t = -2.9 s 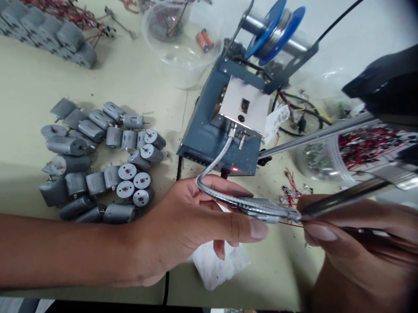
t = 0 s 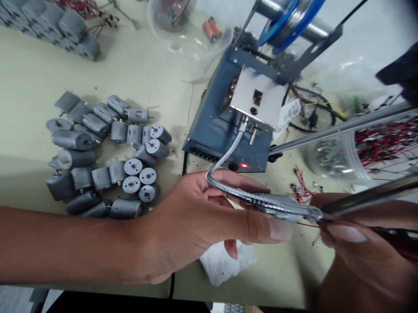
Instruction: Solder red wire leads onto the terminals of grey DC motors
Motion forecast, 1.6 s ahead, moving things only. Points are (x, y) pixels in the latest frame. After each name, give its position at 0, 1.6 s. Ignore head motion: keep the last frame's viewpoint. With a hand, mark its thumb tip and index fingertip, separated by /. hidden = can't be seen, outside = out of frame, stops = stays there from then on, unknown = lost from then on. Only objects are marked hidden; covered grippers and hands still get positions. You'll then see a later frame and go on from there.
grey DC motor: (282, 210) (281, 220)
left hand: (280, 239)/(273, 197) (301, 227)/(279, 225)
right hand: (308, 212)/(321, 214) (310, 215)/(328, 229)

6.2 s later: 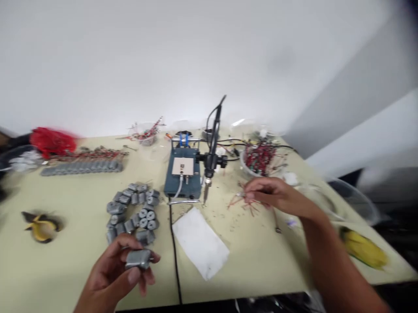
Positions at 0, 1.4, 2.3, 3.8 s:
grey DC motor: (138, 259) (186, 272) (201, 219) (196, 207)
red wire lead with metal contact: hidden (250, 182) (227, 199) (221, 208)
left hand: (145, 259)/(141, 249) (188, 259)/(185, 273) (204, 214)/(202, 218) (202, 222)/(194, 204)

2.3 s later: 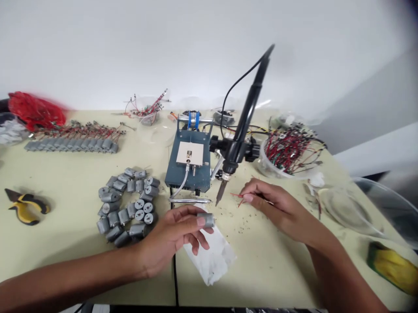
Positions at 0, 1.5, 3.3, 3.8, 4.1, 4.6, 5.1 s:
grey DC motor: (206, 220) (200, 206) (202, 204) stops
red wire lead with metal contact: (239, 197) (231, 207) stops
left hand: (212, 217)/(206, 216) (208, 226)/(198, 202) (205, 218)/(199, 199) (205, 218)/(199, 201) (206, 217)/(199, 200) (204, 216)/(199, 201) (204, 209)/(202, 199)
right hand: (244, 193)/(243, 202) (233, 205)/(228, 209) (233, 208)/(227, 206) (234, 210)/(231, 207) unknown

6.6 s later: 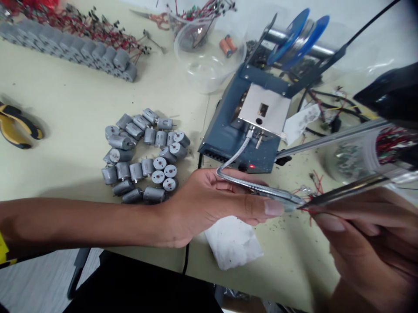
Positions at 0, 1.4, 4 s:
grey DC motor: (285, 202) (280, 203) (307, 260)
red wire lead with metal contact: hidden (301, 211) (344, 298)
left hand: (312, 244)/(270, 187) (310, 234)/(273, 195) (312, 251)/(302, 242)

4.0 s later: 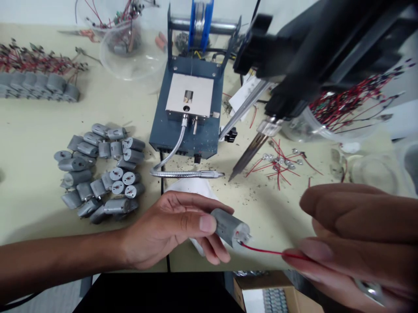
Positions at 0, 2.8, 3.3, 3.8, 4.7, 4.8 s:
grey DC motor: (230, 229) hidden (213, 230) (213, 233) (214, 208) (214, 210)
red wire lead with metal contact: (271, 252) hidden (230, 256) (258, 253) (241, 211) (239, 212)
red and black lead with small circuit board: hidden (265, 181) (228, 178) (272, 181) (271, 171) (274, 168)
right hand: (286, 253)/(307, 257) (285, 181)/(287, 178) (251, 183)/(250, 181) (295, 179)/(298, 184) (271, 173)/(278, 174) (273, 167)/(283, 167)

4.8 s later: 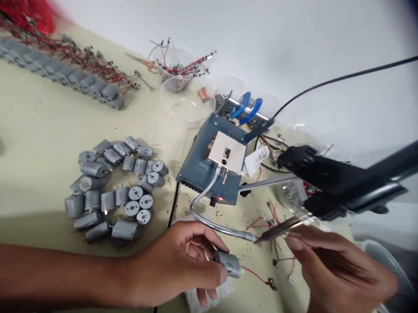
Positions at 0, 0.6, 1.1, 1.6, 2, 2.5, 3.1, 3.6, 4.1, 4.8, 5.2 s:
grey DC motor: (229, 264) (221, 256) (221, 253) (230, 241) (230, 241) (228, 242) stops
red wire lead with metal contact: (256, 275) (244, 267) (247, 278) (253, 251) (252, 247) (249, 243) (248, 244) stops
red and black lead with small circuit board: (282, 235) (277, 240) (279, 235) (270, 252) (261, 253) (258, 249) (255, 250) stops
left hand: (234, 276)/(221, 253) (229, 267)/(218, 248) (225, 256)/(219, 245) (238, 245)/(231, 242) (245, 256)/(233, 242) (245, 256)/(232, 239) (241, 275)/(231, 240) (244, 270)/(229, 240) (244, 275)/(229, 243) (241, 272)/(225, 239) (244, 276)/(227, 240)
right hand: (281, 233)/(291, 237) (275, 228)/(282, 231) (280, 228)/(288, 232) (271, 248)/(281, 260) (263, 246)/(272, 259) (259, 246)/(271, 260) (258, 245)/(268, 259) (257, 245)/(265, 258) stops

